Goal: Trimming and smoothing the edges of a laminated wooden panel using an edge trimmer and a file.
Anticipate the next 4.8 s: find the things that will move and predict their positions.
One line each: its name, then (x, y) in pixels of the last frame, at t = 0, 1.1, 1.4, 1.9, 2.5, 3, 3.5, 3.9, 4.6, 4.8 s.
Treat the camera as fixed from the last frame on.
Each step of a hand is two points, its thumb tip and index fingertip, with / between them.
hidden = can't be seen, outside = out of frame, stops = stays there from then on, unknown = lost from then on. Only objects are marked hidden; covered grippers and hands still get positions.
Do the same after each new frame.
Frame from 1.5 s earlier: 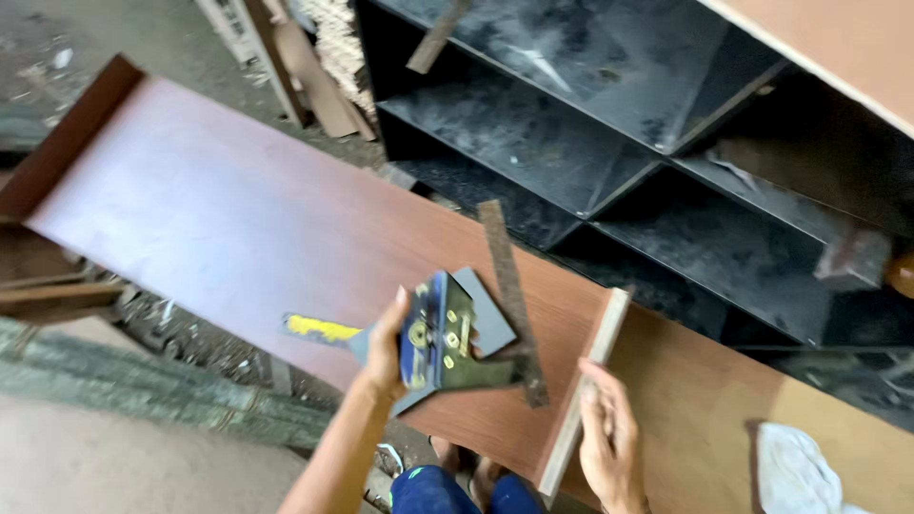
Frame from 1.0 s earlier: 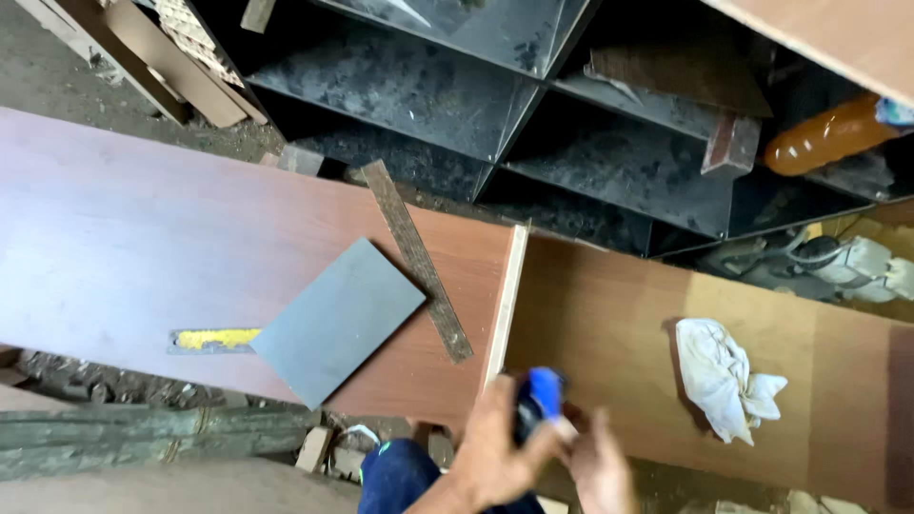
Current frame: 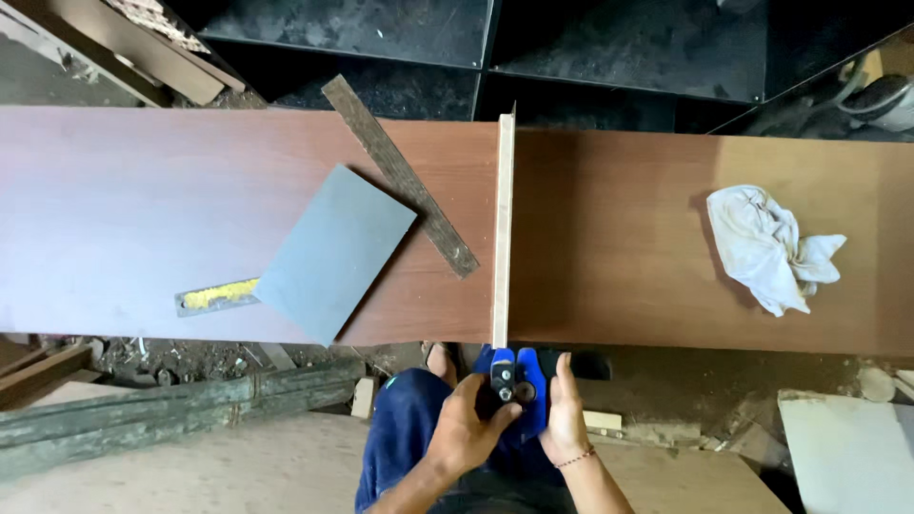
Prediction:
blue and black edge trimmer: (514, 388) (508, 339) (507, 318) (512, 259) (516, 124) (648, 13) (811, 393) (863, 498) outside outside
left hand: (517, 407)/(496, 393) (469, 264)/(470, 225) (468, 264)/(469, 225) (472, 267)/(475, 229) (472, 264)/(473, 224) (472, 265)/(476, 226) (466, 291)/(473, 282) (730, 466)/(731, 448) outside outside
right hand: (566, 351)/(514, 359) (483, 353)/(523, 349) (486, 327)/(523, 328) (493, 261)/(537, 265) (495, 114)/(538, 131) (603, 25)/(670, 9) (891, 400)/(838, 375) (901, 495)/(883, 482) outside/(912, 427) outside

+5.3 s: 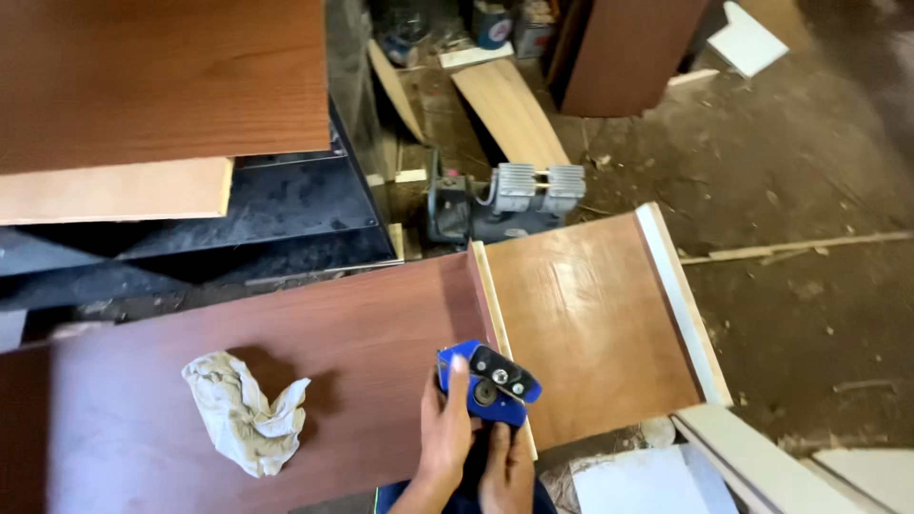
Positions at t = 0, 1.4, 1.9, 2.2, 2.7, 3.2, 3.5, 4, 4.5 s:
blue and black edge trimmer: (487, 384) (466, 236) (474, 243) (474, 244) (475, 242) (473, 245) (474, 244) (477, 255) (481, 280)
left hand: (457, 360)/(465, 360) (480, 207)/(440, 211) (491, 217)/(444, 215) (492, 218)/(459, 224) (490, 221)/(462, 226) (452, 238)/(447, 257) (452, 238)/(446, 249) (457, 252)/(450, 264) (462, 279)/(455, 288)
right hand: (504, 424)/(500, 400) (505, 345)/(505, 339) (509, 355)/(508, 349) (509, 356)/(507, 350) (488, 241)/(495, 225) (488, 249)/(496, 230) (488, 248)/(497, 228) (494, 260)/(501, 242) (501, 285)/(508, 268)

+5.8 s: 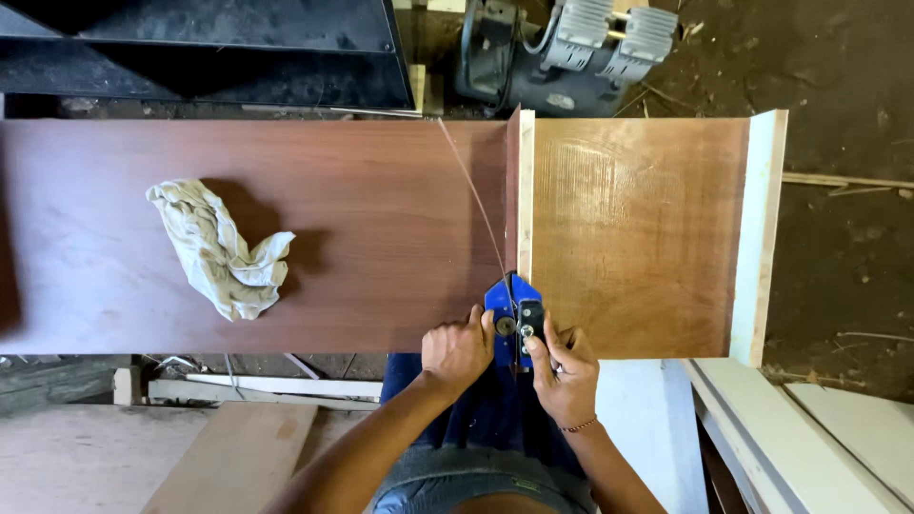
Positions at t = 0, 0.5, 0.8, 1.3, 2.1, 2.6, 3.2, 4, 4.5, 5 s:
blue and black edge trimmer: (514, 323) (515, 322) (518, 320) (515, 315) (517, 466) (390, 489) (310, 297) (248, 244) stops
left hand: (490, 316)/(478, 325) (496, 317)/(481, 309) (499, 318)/(484, 309) (493, 320)/(481, 316) (491, 460)/(484, 454) (364, 512)/(372, 492) (291, 316)/(282, 329) outside outside outside
right hand: (531, 340)/(544, 316) (533, 342)/(547, 319) (536, 340)/(551, 318) (533, 333)/(547, 312) (539, 499)/(545, 467) (471, 418)/(496, 377) (439, 281)/(507, 243) outside outside outside

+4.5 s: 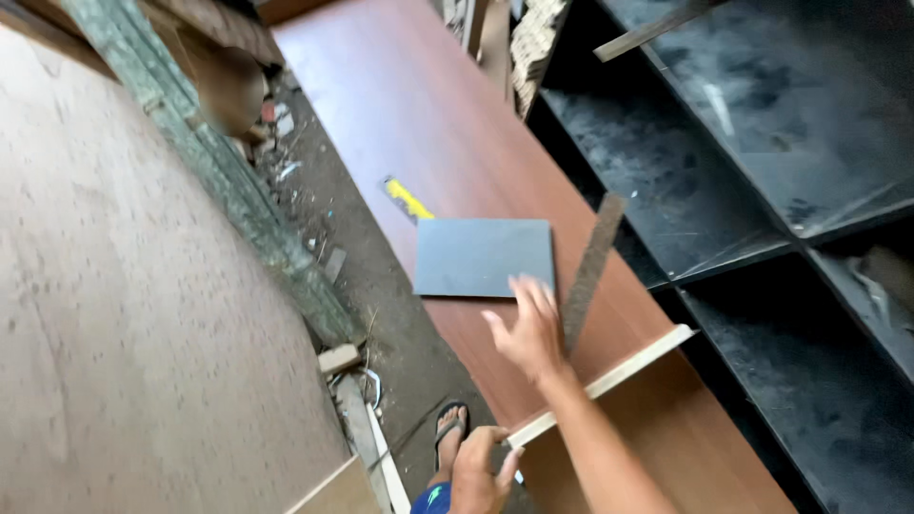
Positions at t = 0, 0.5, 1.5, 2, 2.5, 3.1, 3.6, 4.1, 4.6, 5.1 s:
grey rectangular board: (483, 258) (500, 155) hidden hidden hidden hidden hidden hidden hidden hidden
yellow metal try square: (408, 201) (408, 201) outside outside outside outside outside outside outside outside
left hand: (517, 448)/(507, 435) (512, 444)/(500, 432) outside outside outside outside outside outside outside outside
right hand: (488, 314)/(511, 279) (472, 226)/(473, 205) outside outside outside outside outside outside outside outside

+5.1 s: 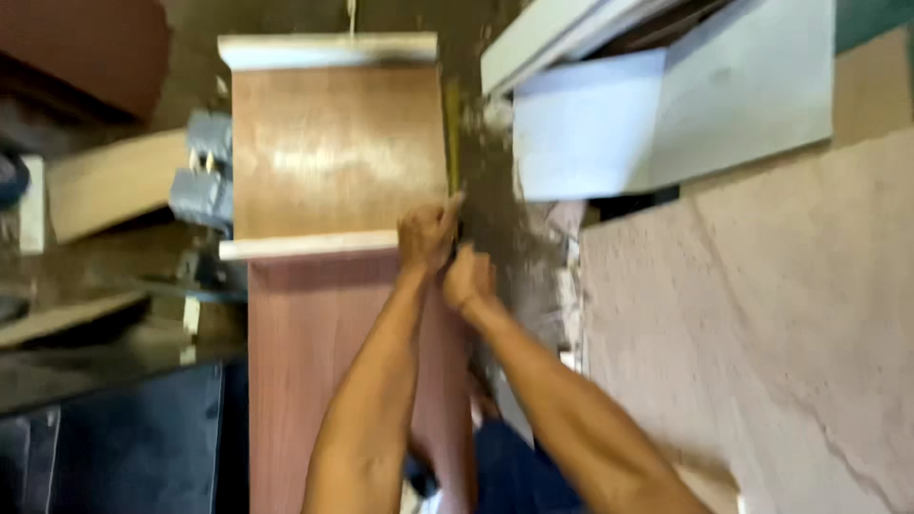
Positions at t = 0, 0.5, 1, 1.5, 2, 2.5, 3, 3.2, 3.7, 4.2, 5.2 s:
yellow metal try square: (454, 150) (476, 168) (483, 176) (472, 182) (461, 171) (587, 195) (482, 185) (456, 156) (456, 169) (449, 164) (443, 269)
left hand: (460, 197)/(442, 233) (469, 223)/(439, 235) (456, 220)/(442, 234) (477, 234)/(442, 230) (466, 195)/(447, 225) (432, 206)/(434, 228) (442, 219)/(437, 222) (465, 226)/(446, 196) (456, 227)/(445, 202) (448, 233)/(436, 205) (408, 351)/(388, 315)
right hand: (461, 264)/(462, 261) (457, 284)/(461, 271) (460, 278)/(462, 271) (460, 283)/(460, 278) (451, 274)/(459, 262) (547, 286)/(549, 281) (501, 281)/(512, 274) (461, 273)/(469, 278) (457, 277)/(446, 282) (463, 280)/(467, 277) (475, 257)/(468, 264)

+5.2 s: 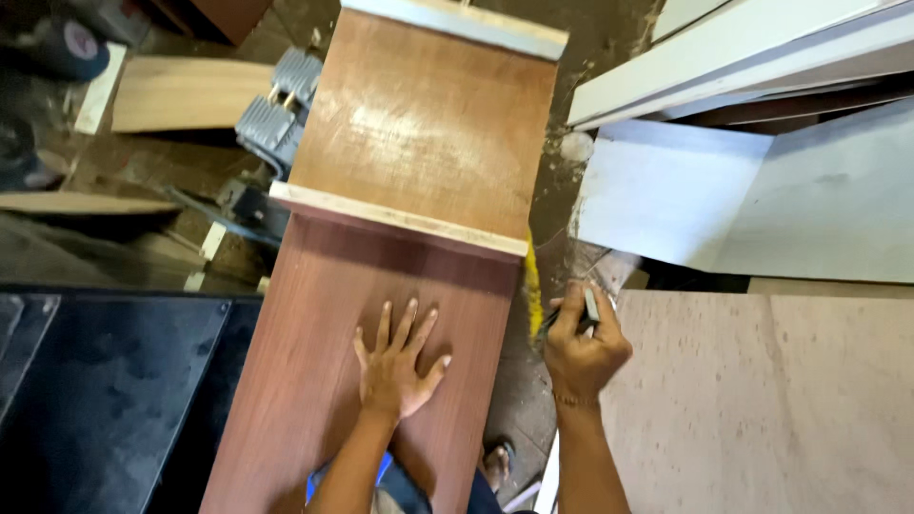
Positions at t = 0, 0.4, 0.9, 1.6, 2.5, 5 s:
yellow metal try square: (533, 286) (543, 258) (523, 281) (506, 310) (509, 319) (462, 93)
left hand: (447, 360)/(436, 314) (451, 360)/(440, 312) (447, 360)/(439, 311) (447, 361)/(439, 311) (452, 342)/(438, 296) (541, 376)/(525, 389)
right hand: (577, 284)/(565, 289) (615, 280)/(575, 291) (565, 270)/(560, 286) (540, 310)/(541, 311) (521, 389)/(525, 410) outside

